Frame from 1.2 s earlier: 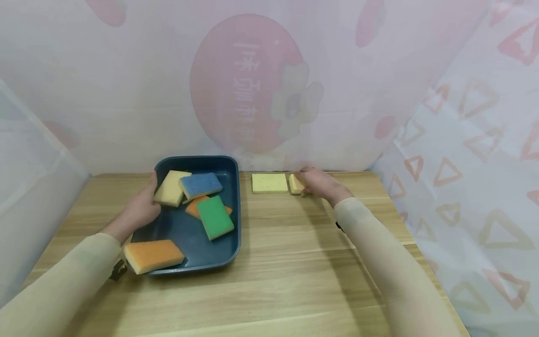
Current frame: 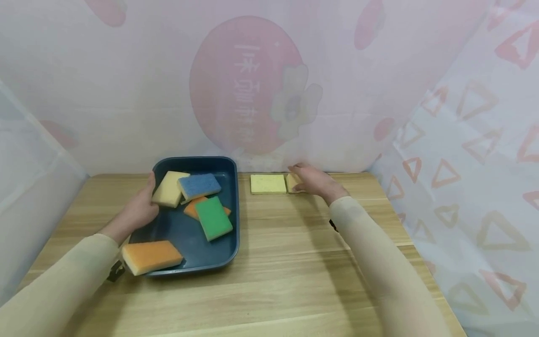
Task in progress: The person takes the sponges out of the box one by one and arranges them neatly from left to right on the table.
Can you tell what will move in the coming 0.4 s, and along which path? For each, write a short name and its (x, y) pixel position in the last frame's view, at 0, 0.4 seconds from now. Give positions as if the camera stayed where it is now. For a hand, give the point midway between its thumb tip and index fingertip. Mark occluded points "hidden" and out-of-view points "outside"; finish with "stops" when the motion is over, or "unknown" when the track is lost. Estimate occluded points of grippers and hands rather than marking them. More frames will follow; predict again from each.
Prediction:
right hand: (284, 179) (269, 177)

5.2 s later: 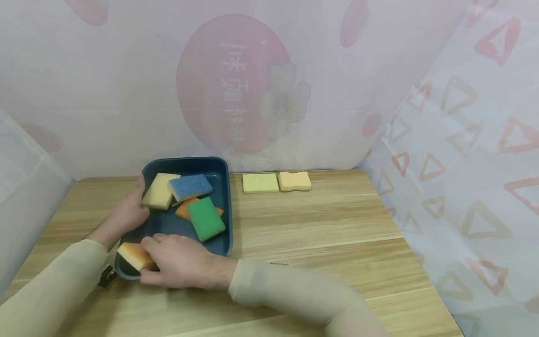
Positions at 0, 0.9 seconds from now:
orange and yellow sponge: (141, 256) (159, 244)
right hand: (140, 263) (162, 244)

